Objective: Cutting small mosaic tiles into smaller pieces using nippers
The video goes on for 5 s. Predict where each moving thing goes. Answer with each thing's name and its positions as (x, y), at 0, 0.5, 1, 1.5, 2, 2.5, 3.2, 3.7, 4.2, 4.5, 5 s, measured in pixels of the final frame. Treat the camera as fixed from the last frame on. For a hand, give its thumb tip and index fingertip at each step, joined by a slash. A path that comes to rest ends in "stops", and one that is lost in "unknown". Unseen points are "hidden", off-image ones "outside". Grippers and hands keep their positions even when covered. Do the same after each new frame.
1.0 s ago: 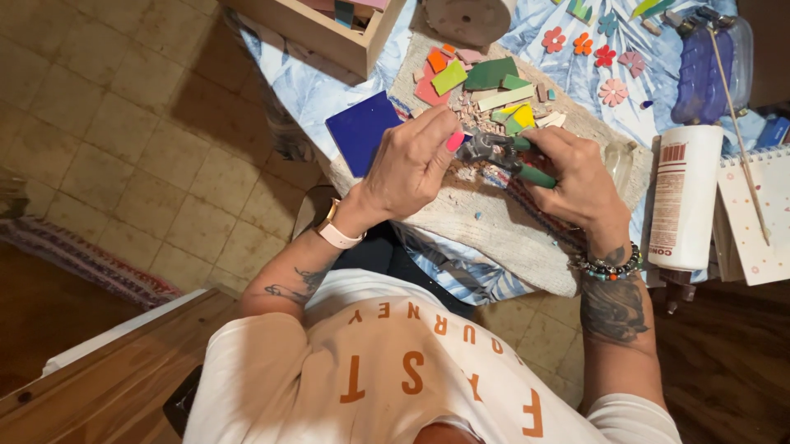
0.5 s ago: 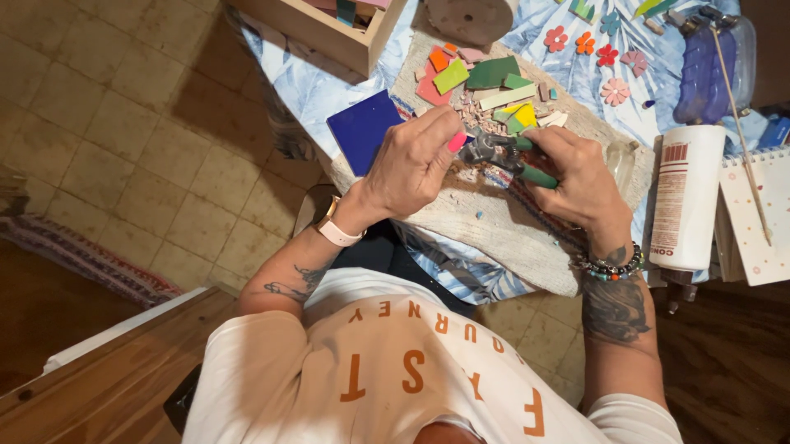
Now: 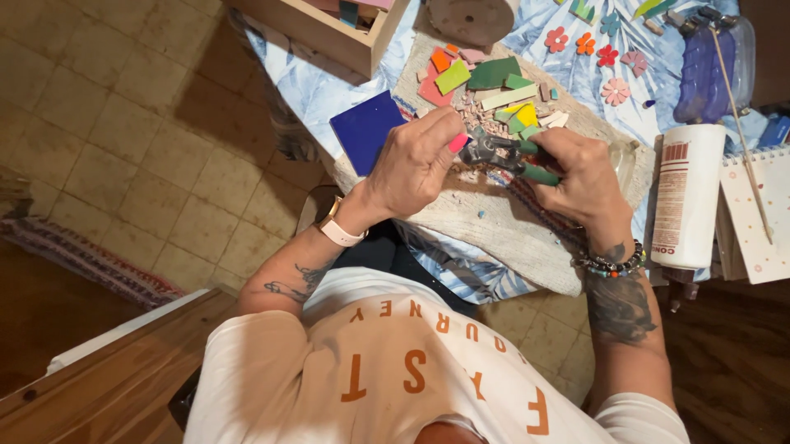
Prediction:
left hand: (458, 138)/(461, 145) (456, 137)/(462, 135) (449, 140)/(468, 133) (455, 139)/(468, 134) (458, 139)/(464, 144) (452, 140)/(455, 147) (442, 146)/(464, 136) stops
right hand: (529, 170)/(529, 150) (527, 168)/(527, 135) (526, 170)/(524, 133) (526, 170)/(525, 136) (525, 170)/(525, 146) (525, 168)/(526, 134) (530, 172)/(521, 140) (524, 175)/(520, 144) stops

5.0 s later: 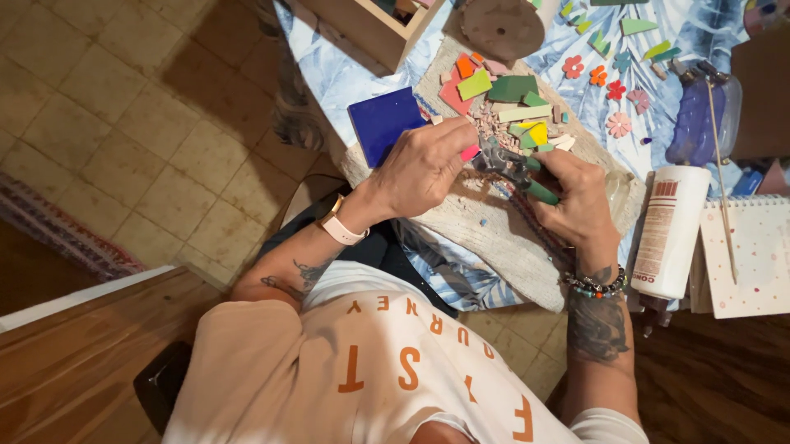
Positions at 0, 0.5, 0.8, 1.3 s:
left hand: (457, 151)/(480, 148) (468, 142)/(478, 151) stops

